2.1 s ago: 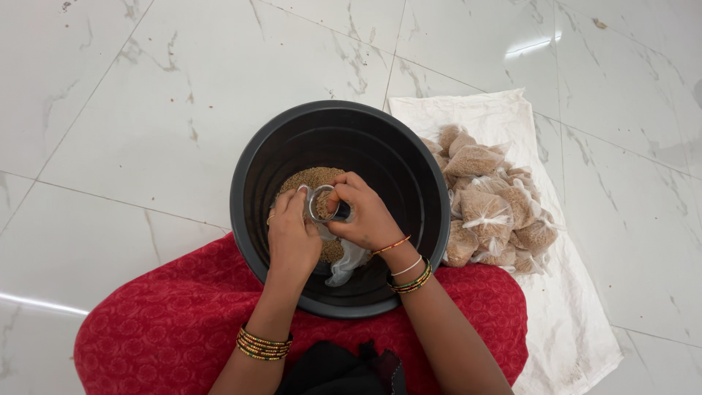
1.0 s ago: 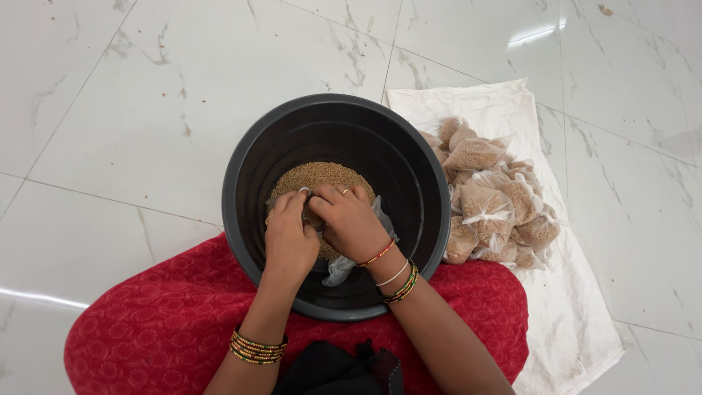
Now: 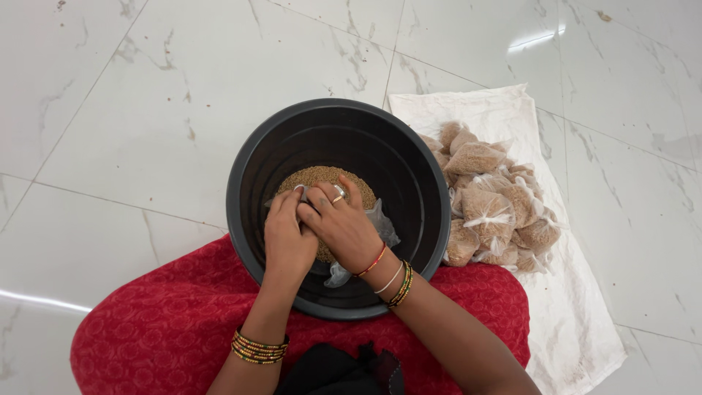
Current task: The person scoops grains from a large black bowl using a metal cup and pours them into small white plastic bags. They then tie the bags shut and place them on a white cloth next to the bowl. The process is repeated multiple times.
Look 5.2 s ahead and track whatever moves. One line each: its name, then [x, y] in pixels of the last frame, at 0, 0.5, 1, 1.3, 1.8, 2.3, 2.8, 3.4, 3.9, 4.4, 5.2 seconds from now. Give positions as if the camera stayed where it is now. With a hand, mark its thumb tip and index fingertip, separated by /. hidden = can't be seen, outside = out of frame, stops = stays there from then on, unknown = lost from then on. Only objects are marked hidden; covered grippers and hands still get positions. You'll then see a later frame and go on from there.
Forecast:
small metal cup: [332, 196] [321, 209] [354, 167] [348, 181] hidden hidden hidden [308, 185] [324, 188] [322, 197] [322, 197]
small white plastic bag: [308, 216] [306, 213] [312, 212] [309, 210] [314, 199] [316, 218] [300, 212] [289, 209] [292, 211] [306, 225] [321, 218]
left hand: [308, 215]/[299, 187] [303, 222]/[300, 185] [301, 226]/[301, 189] [299, 225]/[299, 188] [303, 221]/[321, 188] [300, 221]/[321, 195] [286, 217]/[300, 188] [275, 216]/[286, 187] [276, 219]/[285, 186] [296, 231]/[299, 201] [291, 214]/[304, 189]
right hand: [317, 221]/[303, 207] [322, 219]/[312, 197] [362, 179]/[363, 173] [363, 190]/[363, 182] [349, 190]/[350, 186] [328, 191]/[329, 186] [298, 227]/[299, 224] [316, 199]/[313, 194] [341, 197]/[327, 186] [364, 216]/[340, 181] [337, 230]/[338, 229]

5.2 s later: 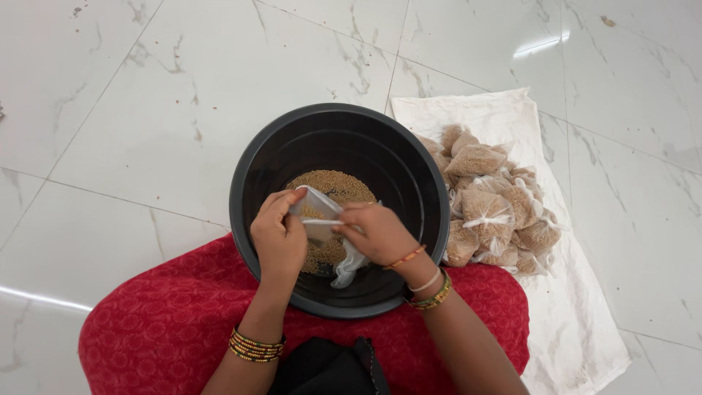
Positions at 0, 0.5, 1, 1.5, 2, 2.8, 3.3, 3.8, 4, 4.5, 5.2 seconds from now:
small white plastic bag: [318, 216] [370, 219] [361, 236] [374, 247] [351, 233] [363, 228] [350, 251] [354, 251] [355, 251] [357, 242] [351, 243]
left hand: [289, 211]/[301, 187] [350, 229]/[341, 221] [331, 223]/[343, 222] [350, 218]/[349, 214] [332, 224]/[341, 212] [348, 240]/[343, 234] [354, 229]/[351, 224] [343, 227]/[344, 230] [349, 230]/[347, 232] [346, 227]/[343, 225] [344, 223]/[341, 221]
right hand: [334, 228]/[335, 227] [399, 195]/[384, 201] [380, 208]/[380, 203] [396, 226]/[400, 234] [373, 228]/[366, 212] [387, 201]/[385, 202] [355, 237]/[356, 235] [360, 236]/[363, 235] [355, 247]/[364, 239] [352, 243]/[364, 236] [351, 236]/[360, 233]

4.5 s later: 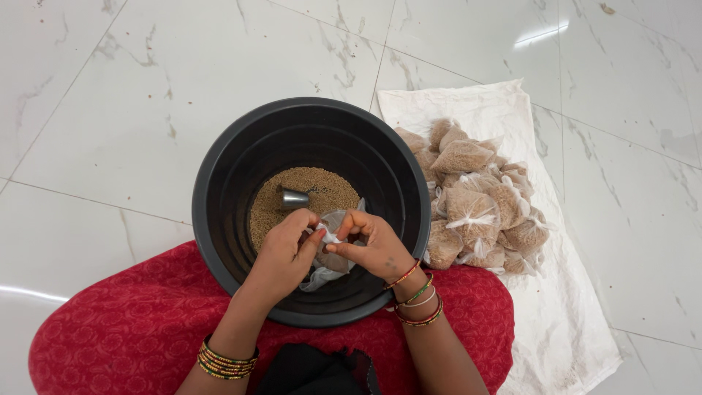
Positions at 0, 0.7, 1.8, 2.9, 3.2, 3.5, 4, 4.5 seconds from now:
left hand: [321, 233]/[319, 231] [319, 229]/[317, 227] [315, 227]/[316, 227] [325, 242]/[321, 233] [325, 241]/[325, 233] [328, 241]/[331, 220] [321, 234]/[325, 228] [313, 222]/[309, 219]
right hand: [330, 249]/[342, 242] [329, 241]/[338, 239] [322, 241]/[324, 224] [342, 239]/[336, 244] [343, 234]/[339, 243] [348, 231]/[333, 228] [338, 241]/[334, 240] [345, 246]/[347, 247]

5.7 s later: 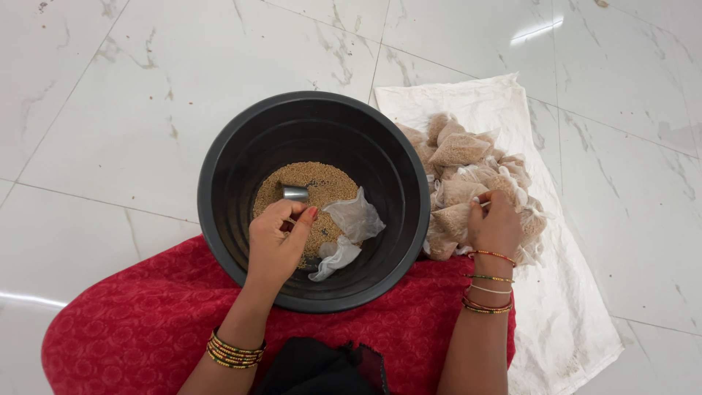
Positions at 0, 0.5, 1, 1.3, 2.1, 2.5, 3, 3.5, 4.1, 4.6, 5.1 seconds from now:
small white plastic bag: [455, 222] [454, 240] stops
small white plastic bag: [335, 259] [335, 259] [335, 259] [335, 259] [320, 270] [312, 206] [310, 199] [311, 218] [283, 185] [292, 192] [290, 199]
left hand: [312, 212]/[310, 212] [315, 211]/[311, 212] [317, 212]/[312, 213] [316, 211]/[311, 210] [315, 211]/[312, 212] [295, 193]/[279, 174] [274, 196]/[273, 188] [290, 204]/[276, 180] [295, 200]/[297, 198] [308, 210]/[310, 206] [300, 205]/[303, 203]
right hand: [474, 201]/[481, 202] [521, 208]/[526, 208] [414, 281]/[416, 277] [358, 308]/[352, 289] [351, 264]/[324, 258] [310, 200]/[330, 197] [331, 170]/[338, 158] [324, 191]/[310, 178] [322, 213]/[308, 209] [317, 202]/[316, 189] [313, 207]/[315, 204]

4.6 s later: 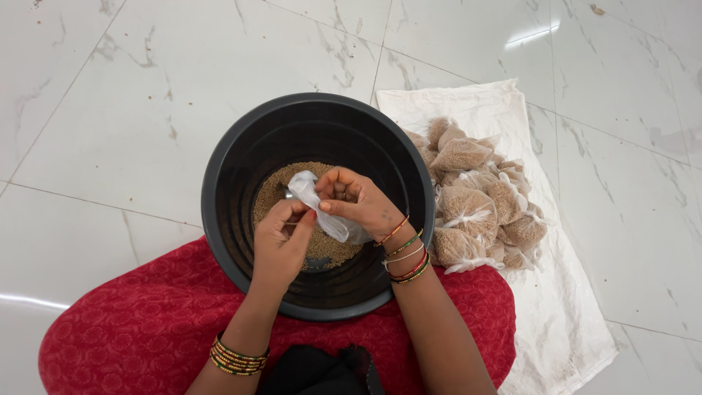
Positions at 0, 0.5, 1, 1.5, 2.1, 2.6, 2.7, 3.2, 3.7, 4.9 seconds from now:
small white plastic bag: [315, 203] [311, 209] [314, 201] [315, 211] [287, 208] [302, 209] [302, 209] [296, 200] [291, 198] [256, 194]
left hand: [313, 214]/[315, 210] [306, 209]/[309, 207] [277, 202]/[283, 197] [278, 201]/[297, 200] [256, 197]/[272, 197] [287, 201]/[287, 198] [286, 200]/[284, 198] [292, 208]/[287, 203] [280, 210]/[274, 195] [249, 209]/[245, 184]
right hand: [323, 206]/[322, 194] [318, 211]/[320, 208] [343, 183]/[342, 181] [345, 189]/[339, 166] [316, 234]/[313, 229] [325, 199]/[314, 206] [324, 200]/[315, 206] [309, 216]/[298, 192] [308, 229]/[282, 199] [289, 217]/[292, 205]

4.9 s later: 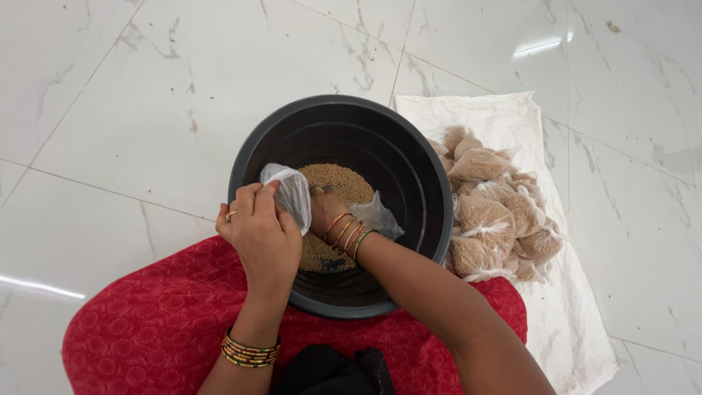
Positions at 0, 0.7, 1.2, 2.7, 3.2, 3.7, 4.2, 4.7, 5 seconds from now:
right hand: [305, 215]/[308, 204] [307, 238]/[303, 220] [303, 216]/[301, 196] [309, 186]/[311, 184] [320, 188]/[310, 181] [332, 205]/[345, 197] [301, 269]/[300, 266] [309, 204]/[300, 198] [330, 180]/[324, 164]

